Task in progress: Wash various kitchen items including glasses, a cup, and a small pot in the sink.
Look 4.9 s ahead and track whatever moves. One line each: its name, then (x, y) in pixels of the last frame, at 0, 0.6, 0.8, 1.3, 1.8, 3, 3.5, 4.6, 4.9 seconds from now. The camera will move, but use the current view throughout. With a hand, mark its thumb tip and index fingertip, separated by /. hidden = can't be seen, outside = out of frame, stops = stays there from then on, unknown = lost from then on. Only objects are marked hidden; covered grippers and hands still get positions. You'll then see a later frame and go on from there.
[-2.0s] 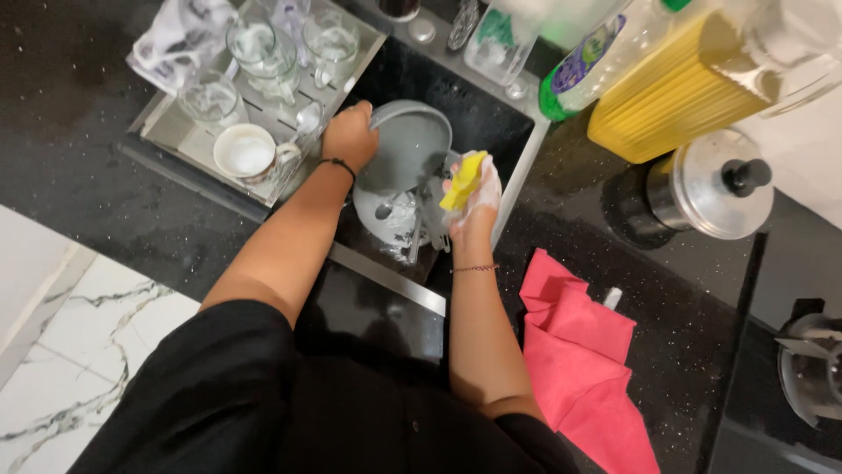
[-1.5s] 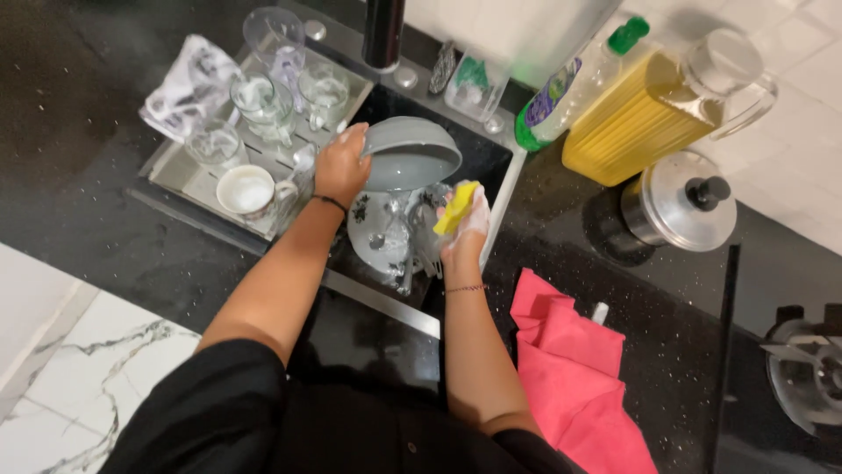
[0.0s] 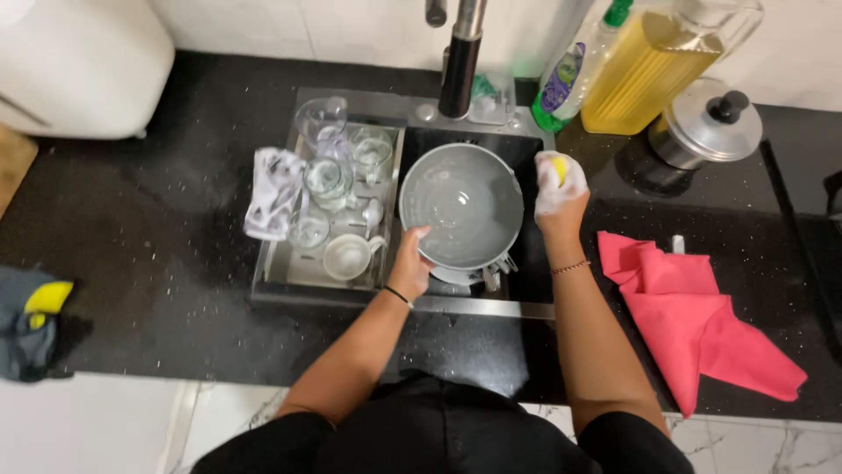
yellow sponge: (558, 171) (452, 234) (432, 220) (449, 192) (455, 212) (440, 256) (451, 250) (464, 227) (439, 264)
left hand: (424, 229)/(429, 220) (421, 220)/(418, 203) (425, 223)/(420, 202) (422, 223)/(421, 204) (423, 229)/(418, 208) (418, 225)/(409, 203) stops
right hand: (541, 168)/(532, 168) (454, 252)/(453, 230) (433, 230)/(440, 214) (452, 203)/(449, 183) (458, 222)/(453, 202) (445, 300)/(440, 241) (450, 292)/(440, 244) (475, 270)/(453, 231) (450, 295)/(434, 245)

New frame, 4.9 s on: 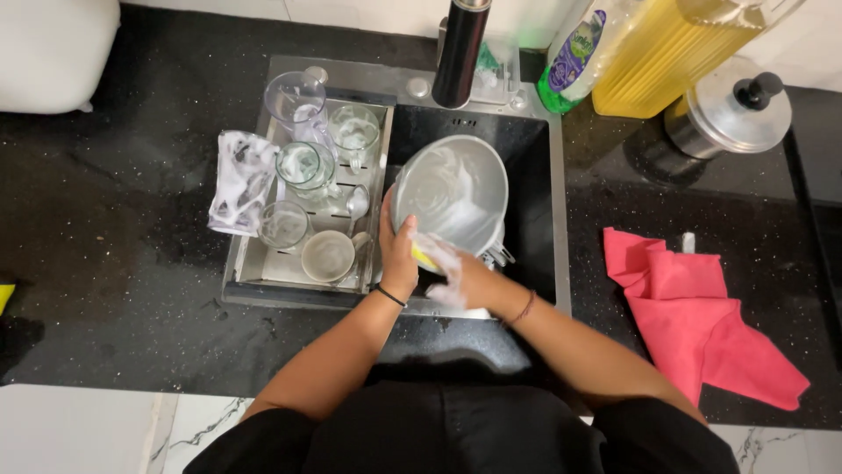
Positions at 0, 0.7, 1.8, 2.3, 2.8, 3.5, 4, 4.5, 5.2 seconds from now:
yellow sponge: (426, 254) (452, 236) (459, 212) (443, 239) (424, 249) (432, 171) (425, 180) (430, 173) (448, 203)
right hand: (438, 288)/(421, 234) (476, 250)/(447, 227) (473, 254)/(459, 213) (464, 259)/(440, 235) (437, 251)/(420, 231) (439, 195)/(440, 171) (432, 192)/(434, 170) (435, 195)/(433, 173) (451, 212)/(457, 187)

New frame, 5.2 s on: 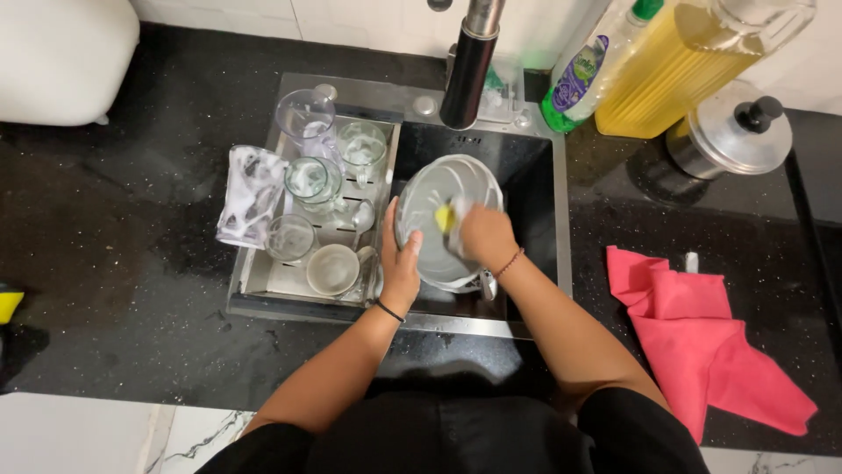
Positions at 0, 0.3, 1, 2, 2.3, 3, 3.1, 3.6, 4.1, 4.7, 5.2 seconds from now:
gray bowl: (450, 220) (456, 229) (446, 224) (456, 226) (450, 218) (475, 219) (471, 229) (441, 221) (433, 237) (439, 230) (427, 222)
yellow sponge: (447, 217) (421, 209) (445, 216) (437, 205) (425, 266) (554, 236) (548, 235) (499, 195) (447, 185) (405, 216) (403, 231)
left hand: (418, 232)/(400, 201) (416, 232)/(402, 203) (416, 232)/(399, 200) (419, 231)/(406, 202) (405, 223)/(397, 200) (392, 218)/(420, 214) (392, 221)/(425, 217) (397, 219)/(416, 229) (410, 227)/(420, 247) (406, 227)/(420, 243) (383, 205)/(403, 213)
right hand: (450, 226)/(457, 202) (422, 226)/(419, 211) (450, 224)/(458, 203) (444, 215)/(441, 195) (420, 287)/(424, 265) (537, 231)/(516, 193) (523, 251)/(533, 213) (487, 191)/(490, 191) (441, 198)/(438, 172) (406, 236)/(400, 224) (406, 259)/(399, 236)

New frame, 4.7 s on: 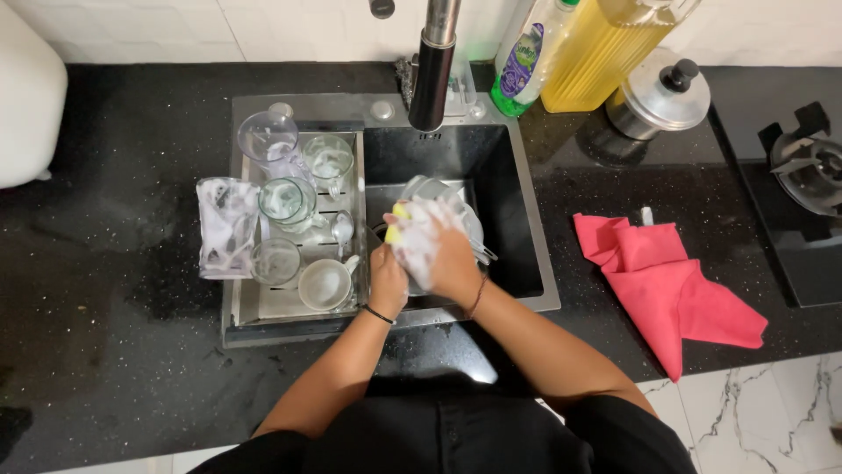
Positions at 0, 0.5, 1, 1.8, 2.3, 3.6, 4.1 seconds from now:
yellow sponge: (399, 224) (398, 238) (500, 181) (456, 231) (477, 189) (421, 208) (443, 221)
left hand: (397, 233)/(412, 246) (370, 214)/(390, 219) (371, 215)/(399, 206) (362, 212)/(377, 199) (387, 217)/(404, 225) (386, 210)/(407, 210) (360, 205)/(383, 193)
right hand: (403, 242)/(396, 232) (404, 263)/(394, 243) (501, 176)/(480, 167) (468, 240)/(455, 224) (474, 210)/(466, 193) (427, 235)/(416, 213) (439, 237)/(431, 220)

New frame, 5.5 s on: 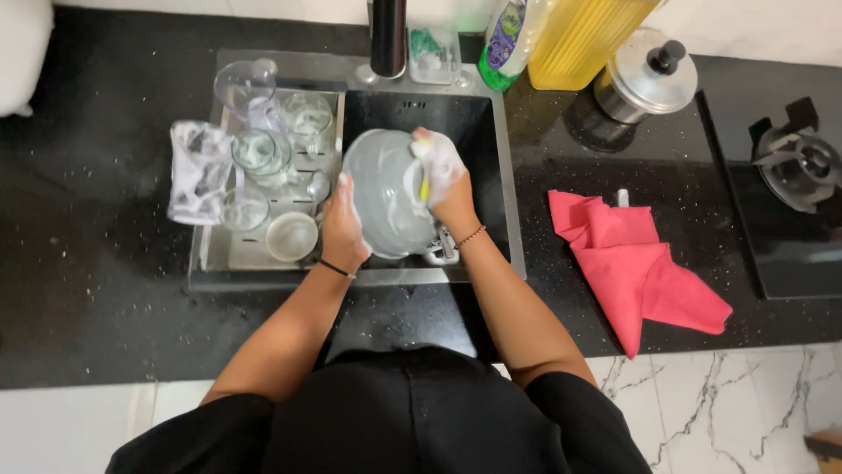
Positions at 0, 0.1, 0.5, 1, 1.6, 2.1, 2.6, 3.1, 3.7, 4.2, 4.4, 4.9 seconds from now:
gray bowl: (389, 192) (385, 189) (405, 184) (496, 147) (566, 123) (567, 120) (561, 130) stops
yellow sponge: (425, 178) (431, 183) (488, 191) (557, 202) (597, 178) (600, 175) (590, 203) (446, 182) (464, 174) (447, 188) (435, 207) (436, 214)
metal spoon: hidden hidden hidden hidden hidden hidden (431, 184) (416, 185) (429, 178) (422, 172) (417, 169) (405, 172)
left hand: (343, 176)/(366, 173) (337, 180)/(360, 179) (443, 228)/(421, 222) (507, 222)/(492, 193) (419, 206)/(415, 207) (417, 209)/(416, 204) (431, 179)/(427, 181) (419, 186)/(418, 189) (431, 186)/(430, 190) (426, 182)/(428, 177) (422, 181)/(424, 172) (415, 178)/(420, 171)
right hand: (426, 155)/(421, 137) (431, 168)/(425, 150) (477, 199)/(467, 165) (542, 211)/(551, 198) (577, 178)/(593, 173) (583, 176)/(591, 170) (586, 171)/(575, 168) (438, 178)/(438, 173) (458, 163)/(457, 157) (450, 158)/(438, 161) (422, 186)/(417, 191) (421, 197)/(417, 200)

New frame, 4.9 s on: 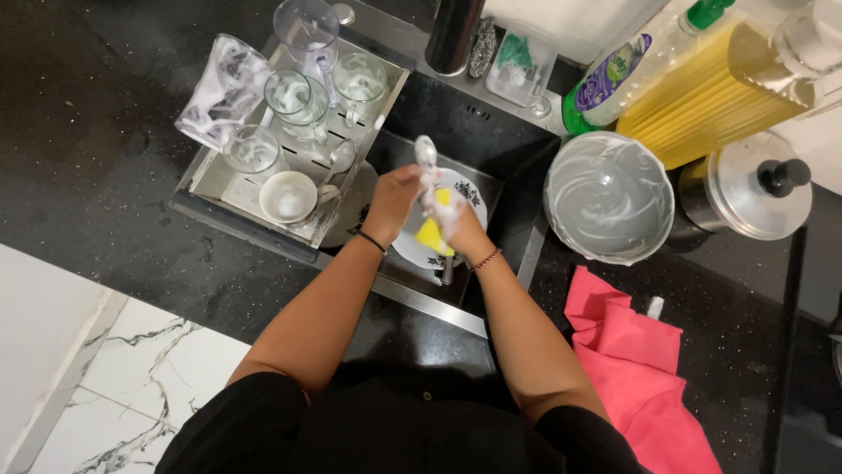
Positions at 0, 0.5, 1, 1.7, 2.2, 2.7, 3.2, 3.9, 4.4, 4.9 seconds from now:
yellow sponge: (437, 224) (442, 193) (460, 198) (434, 214) (437, 219) (421, 168) (401, 162) (478, 202) stops
metal spoon: (428, 169) (430, 185) (433, 177) (438, 175) (407, 153) (365, 142) (350, 147) (338, 147) stops
left hand: (428, 178)/(437, 174) (432, 193)/(439, 192) (428, 184)/(433, 184) (433, 187)/(440, 178) (387, 161)/(399, 154) (393, 167)/(398, 160) (402, 163)/(405, 162) (434, 224)/(430, 220) (445, 220)/(442, 220) (446, 220)/(446, 214)
right hand: (428, 200)/(424, 202) (436, 193)/(434, 181) (453, 183)/(462, 181) (438, 189)/(434, 184) (429, 191)/(421, 198) (396, 141)/(395, 158) (372, 140)/(378, 157) (476, 168)/(482, 170) (477, 166)/(482, 176) (473, 164)/(475, 171)

